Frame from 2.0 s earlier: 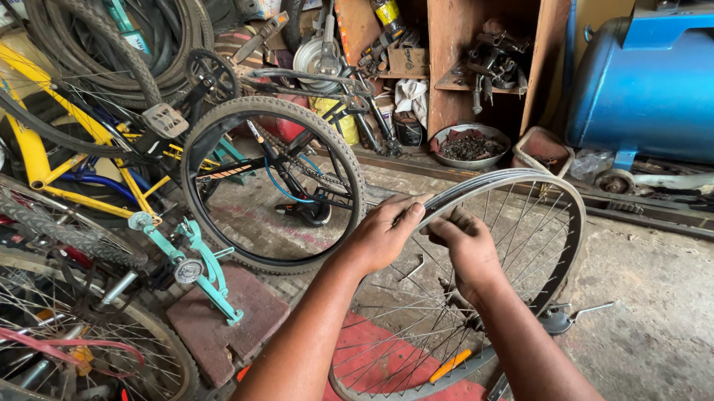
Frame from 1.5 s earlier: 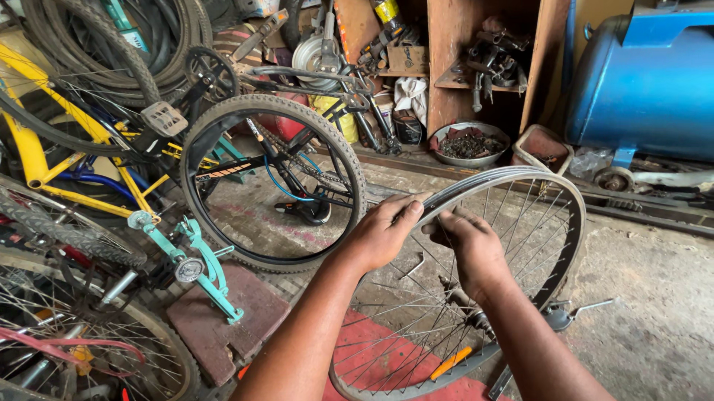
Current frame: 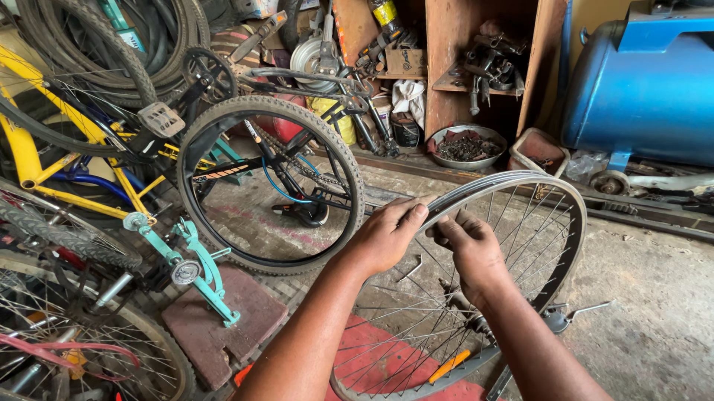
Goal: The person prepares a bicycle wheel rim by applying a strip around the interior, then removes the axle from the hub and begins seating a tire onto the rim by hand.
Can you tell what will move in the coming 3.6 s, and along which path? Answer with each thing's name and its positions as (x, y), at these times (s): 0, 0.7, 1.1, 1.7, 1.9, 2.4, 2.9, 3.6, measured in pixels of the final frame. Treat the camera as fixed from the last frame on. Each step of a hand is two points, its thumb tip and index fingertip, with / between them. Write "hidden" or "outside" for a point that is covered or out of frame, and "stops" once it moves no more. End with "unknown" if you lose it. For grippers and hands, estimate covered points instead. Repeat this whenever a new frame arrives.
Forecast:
left hand: (423, 207)/(430, 197) (423, 205)/(431, 196) (424, 203)/(432, 194) (427, 203)/(435, 193) (428, 203)/(435, 193) (431, 203)/(433, 193) (444, 221)/(462, 219) (443, 226)/(456, 223)
right hand: (439, 220)/(431, 220) (437, 220)/(438, 216) (438, 220)/(437, 218) (440, 217)/(443, 214) (438, 219)/(437, 216) (452, 214)/(451, 212) (480, 197)/(497, 174) (434, 216)/(470, 168)

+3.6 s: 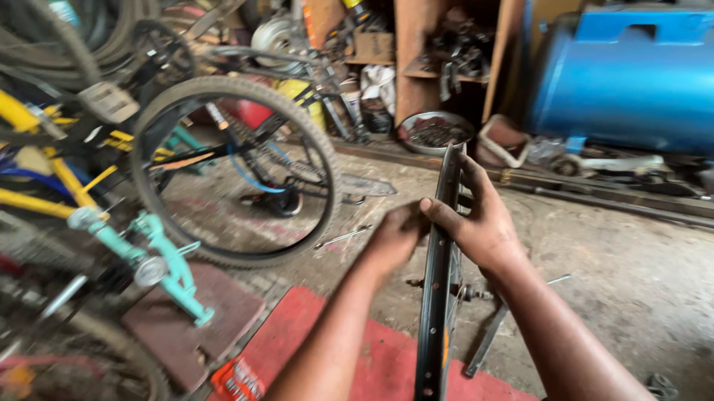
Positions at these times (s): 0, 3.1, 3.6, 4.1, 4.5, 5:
bare spoked bicycle wheel with orange reflector: (442, 284) hidden hidden hidden (377, 279) (376, 302)
small round metal spoke wrench: hidden hidden hidden hidden (258, 296) (369, 206)
left hand: (430, 213)/(441, 209) outside outside outside (251, 291)/(243, 290) (363, 204)/(357, 203)

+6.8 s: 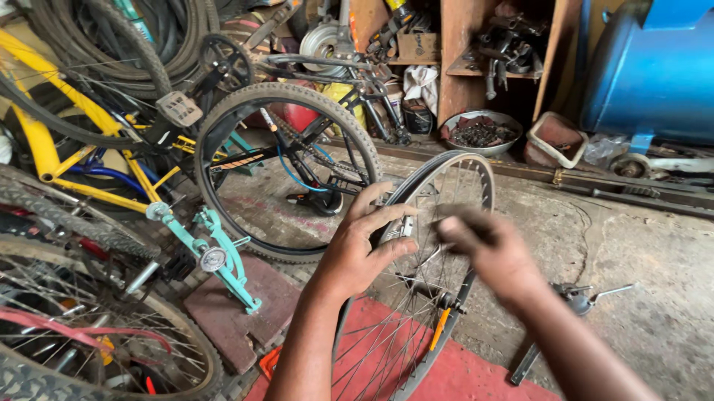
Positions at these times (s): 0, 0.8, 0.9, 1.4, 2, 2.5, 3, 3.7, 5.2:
bare spoked bicycle wheel with orange reflector: (415, 284) (403, 270) (408, 264) (397, 280) (417, 275) (424, 297) (422, 298) (435, 294) (452, 265)
small round metal spoke wrench: (446, 227) (386, 232) (370, 236) (377, 227) (384, 221) (385, 226) (384, 228) (408, 228) (608, 233)
left hand: (415, 249)/(411, 211) (322, 236)/(324, 212) (326, 242)/(329, 214) (358, 241)/(352, 220) (361, 241)/(364, 209) (364, 243)/(367, 212) (366, 243)/(368, 213) (377, 239)/(388, 207) (440, 211)/(435, 174)
right hand: (446, 223)/(444, 211) (393, 238)/(392, 237) (375, 248)/(375, 239) (381, 238)/(381, 235) (385, 230)/(385, 228) (390, 232)/(386, 232) (391, 233)/(388, 235) (389, 234)/(394, 233) (594, 234)/(587, 240)

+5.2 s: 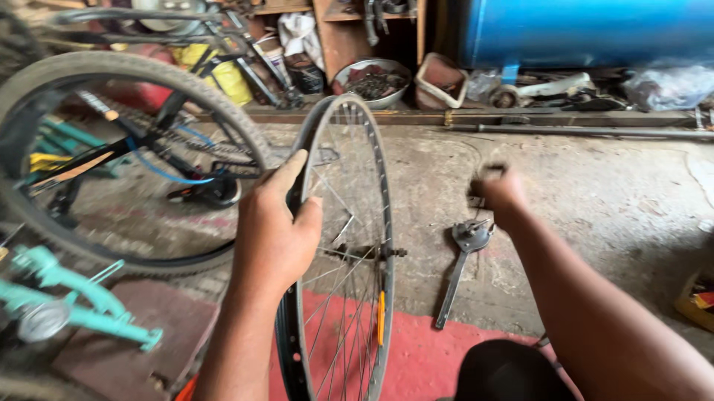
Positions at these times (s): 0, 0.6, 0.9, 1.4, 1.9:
bare spoked bicycle wheel with orange reflector: (340, 254) (359, 203) (360, 207) (354, 224) (355, 244)
small round metal spoke wrench: (491, 173) (471, 273) (478, 288) (491, 314) (491, 314)
grey metal tool with round head and long flat handle: (464, 255) (464, 255) (464, 255) (572, 287) hidden
left hand: (314, 194)/(300, 150) (336, 139)/(327, 106) (350, 136)/(342, 103) (329, 142)/(318, 109) (276, 146)/(275, 150)
right hand: (480, 175)/(475, 181) (454, 285)/(471, 280) (455, 291)/(469, 292) (551, 301)/(566, 303) (321, 156)/(340, 122)

